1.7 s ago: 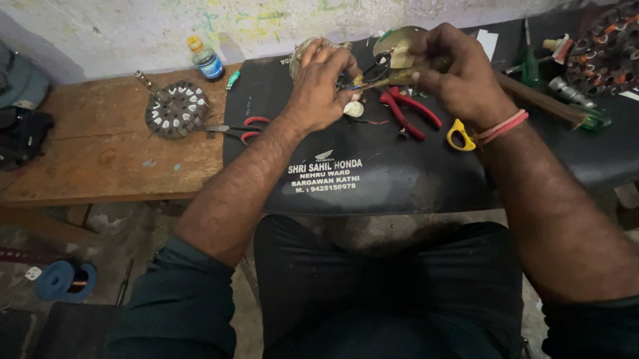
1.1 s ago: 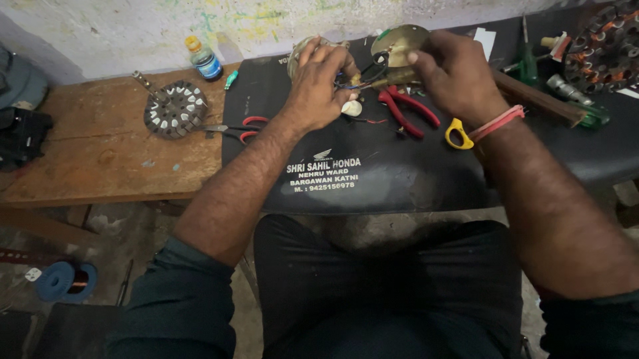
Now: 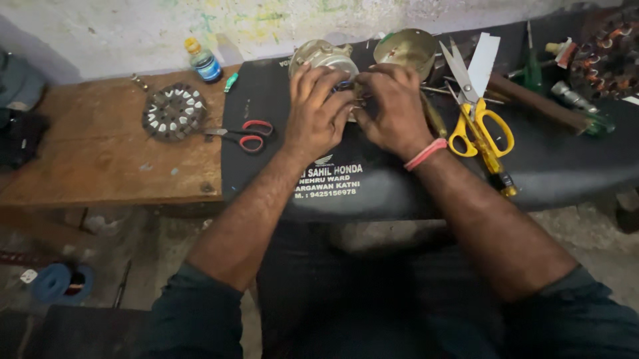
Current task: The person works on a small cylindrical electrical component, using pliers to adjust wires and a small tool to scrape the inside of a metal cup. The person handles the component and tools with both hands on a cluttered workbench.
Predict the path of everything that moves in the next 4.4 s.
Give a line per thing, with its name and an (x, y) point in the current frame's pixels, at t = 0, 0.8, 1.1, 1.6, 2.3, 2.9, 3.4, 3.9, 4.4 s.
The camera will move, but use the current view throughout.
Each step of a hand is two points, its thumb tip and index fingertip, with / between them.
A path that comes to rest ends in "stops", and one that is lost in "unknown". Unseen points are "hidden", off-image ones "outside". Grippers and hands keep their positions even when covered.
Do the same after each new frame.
left hand: (350, 109)/(353, 94) (346, 110)/(344, 101) (339, 112)/(342, 102) (337, 108)/(335, 97) (337, 109)/(335, 99) (337, 110)/(336, 99) (333, 111)/(338, 99) (336, 110)/(337, 98) (341, 108)/(343, 98)

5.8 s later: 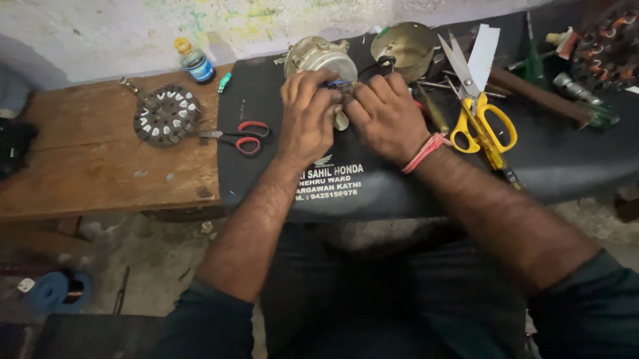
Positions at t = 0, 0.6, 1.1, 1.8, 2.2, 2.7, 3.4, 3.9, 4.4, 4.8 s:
left hand: (335, 108)/(337, 97) (339, 107)/(340, 96) (337, 108)/(341, 94) (340, 109)/(341, 100) (339, 111)/(335, 102) (339, 110)/(335, 101) (340, 111)/(337, 102) (340, 109)/(338, 101) (341, 110)/(341, 100) (349, 116)/(349, 75)
right hand: (351, 113)/(351, 100) (375, 102)/(377, 95) (350, 109)/(355, 105) (355, 109)/(355, 80) (356, 109)/(352, 77) (356, 109)/(352, 79) (355, 111)/(352, 84) (352, 113)/(351, 85) (349, 112)/(357, 84) (352, 110)/(357, 84)

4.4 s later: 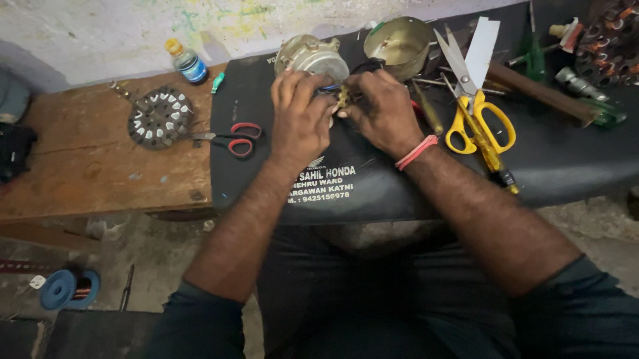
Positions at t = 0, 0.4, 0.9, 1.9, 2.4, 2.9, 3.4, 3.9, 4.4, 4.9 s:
olive-handled small screwdriver: (427, 108) (427, 108) (427, 108) (431, 104) (376, 122) (368, 121) (366, 114) stops
left hand: (332, 110)/(332, 101) (340, 117)/(339, 75) (336, 109)/(351, 80) (342, 109)/(346, 83) stops
right hand: (341, 112)/(348, 84) (344, 110)/(348, 84) (348, 109)/(357, 95) (432, 111)/(441, 105) (392, 147)/(392, 135) (379, 142)/(379, 129) (377, 127)/(374, 111) (381, 121)/(381, 104) (383, 124)/(379, 103) (375, 117)/(381, 106)

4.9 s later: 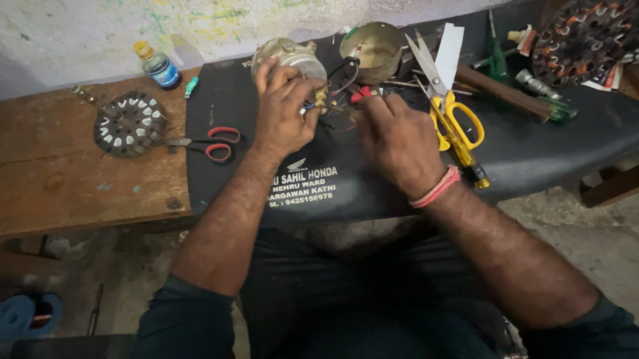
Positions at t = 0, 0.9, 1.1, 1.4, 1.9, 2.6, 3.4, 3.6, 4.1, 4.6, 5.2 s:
right hand: (354, 116)/(360, 105) (356, 123)/(357, 106) (354, 125)/(356, 109) (355, 123)/(362, 114) (355, 128)/(363, 118) (358, 122)/(366, 111) (366, 134)/(362, 114) (355, 121)/(367, 113) (360, 126)/(367, 105) (361, 128)/(362, 110) (347, 112)/(358, 99)

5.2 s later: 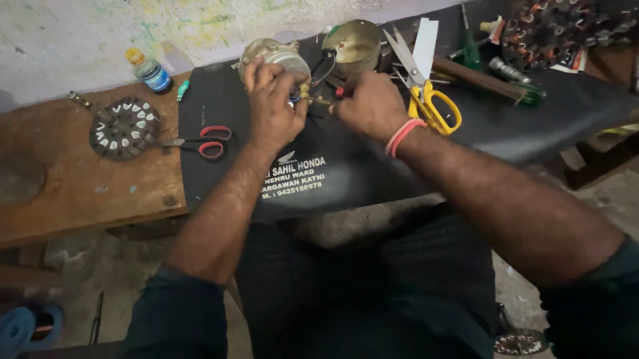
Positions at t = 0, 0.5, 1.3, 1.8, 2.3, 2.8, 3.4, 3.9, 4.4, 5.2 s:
silver motor with wires and capacitor: (278, 60) (277, 67) (277, 67) (277, 67) (277, 67) (277, 67) (277, 67) (277, 67) (277, 67) (283, 75)
metal cup: (352, 47) (352, 47) (352, 47) (352, 47) (352, 47) (355, 43) (344, 78) (320, 86) (328, 62) (367, 72)
olive-handled small screwdriver: (326, 103) (452, 50) (449, 95) (449, 95) (449, 95) (449, 95) (449, 95) (449, 95) (449, 95) hidden
left hand: (306, 97)/(305, 77) (276, 112)/(252, 79) (276, 121)/(271, 109) (311, 49)/(318, 43) (243, 45)/(276, 45) (262, 100)/(281, 106) (322, 96)/(301, 46) (298, 74)/(280, 39) (296, 39)/(291, 24) (279, 102)/(238, 33)
right hand: (333, 107)/(342, 94) (459, 62)/(473, 49) (331, 69)/(337, 61) (329, 122)/(341, 113) (358, 97)/(364, 80) (359, 74)/(360, 69) (372, 111)/(364, 104) (363, 128)/(375, 96) (365, 55)/(351, 48) (394, 66)/(391, 56)

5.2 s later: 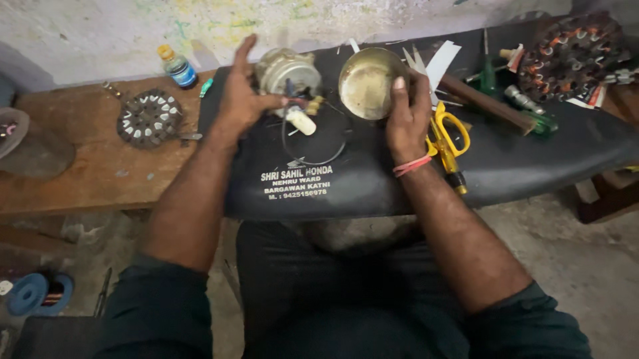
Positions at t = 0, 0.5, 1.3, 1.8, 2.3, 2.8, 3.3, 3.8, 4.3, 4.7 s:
silver motor with wires and capacitor: (290, 80) (225, 83) (207, 82) stops
metal cup: (373, 84) (357, 91) (335, 96) (321, 98) (320, 96) (317, 97) (318, 97) (318, 92) stops
large yellow-handled scissors: (437, 112) (437, 112) (437, 112) (437, 112) (437, 112) (409, 60) (409, 108) (396, 115) (384, 134) (377, 153)
yellow-handled screwdriver: (447, 158) (447, 158) (447, 158) (422, 109) (428, 102) (440, 90) stops
left hand: (285, 104)/(253, 35) (223, 108)/(196, 54) (322, 90)/(324, 68) (319, 103)/(317, 62) (313, 94)/(316, 63) (316, 97)/(317, 66) (317, 98)/(316, 62) (316, 74)/(317, 55) (320, 74)/(317, 54) (322, 77)/(320, 54)
right hand: (400, 81)/(399, 71) (385, 84)/(385, 73) (379, 80)/(388, 67) (420, 106)/(421, 98) (442, 60)/(445, 42) (422, 62)/(423, 32) (388, 102)/(380, 89) (349, 112)/(354, 106) (346, 119)/(344, 117) (347, 124)/(344, 119)

